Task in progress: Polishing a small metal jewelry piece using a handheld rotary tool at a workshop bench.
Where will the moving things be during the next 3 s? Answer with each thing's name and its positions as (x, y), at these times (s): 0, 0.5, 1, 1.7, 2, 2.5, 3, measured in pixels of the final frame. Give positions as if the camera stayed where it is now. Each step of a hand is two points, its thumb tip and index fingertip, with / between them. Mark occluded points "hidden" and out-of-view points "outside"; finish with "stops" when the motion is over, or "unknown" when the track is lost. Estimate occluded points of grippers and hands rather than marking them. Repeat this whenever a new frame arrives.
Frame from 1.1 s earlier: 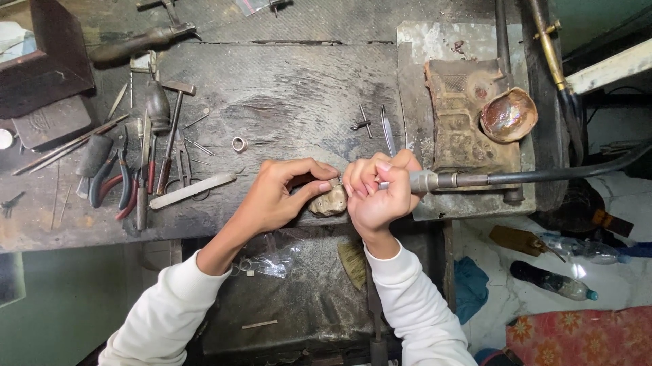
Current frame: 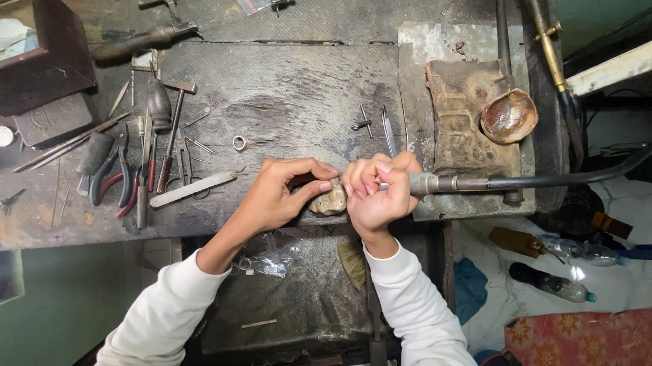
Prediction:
gray rotary tool with flexible shaft: (424, 183) (421, 186) (420, 182) (444, 179) stops
left hand: (331, 185)/(332, 183) (334, 185)/(330, 185) (334, 186)/(330, 185) (328, 183)/(335, 161) (325, 183)/(328, 153) stops
right hand: (380, 162)/(387, 183) (377, 165)/(383, 184) (376, 164)/(384, 182) (401, 164)/(405, 181) (404, 166)/(408, 181) stops

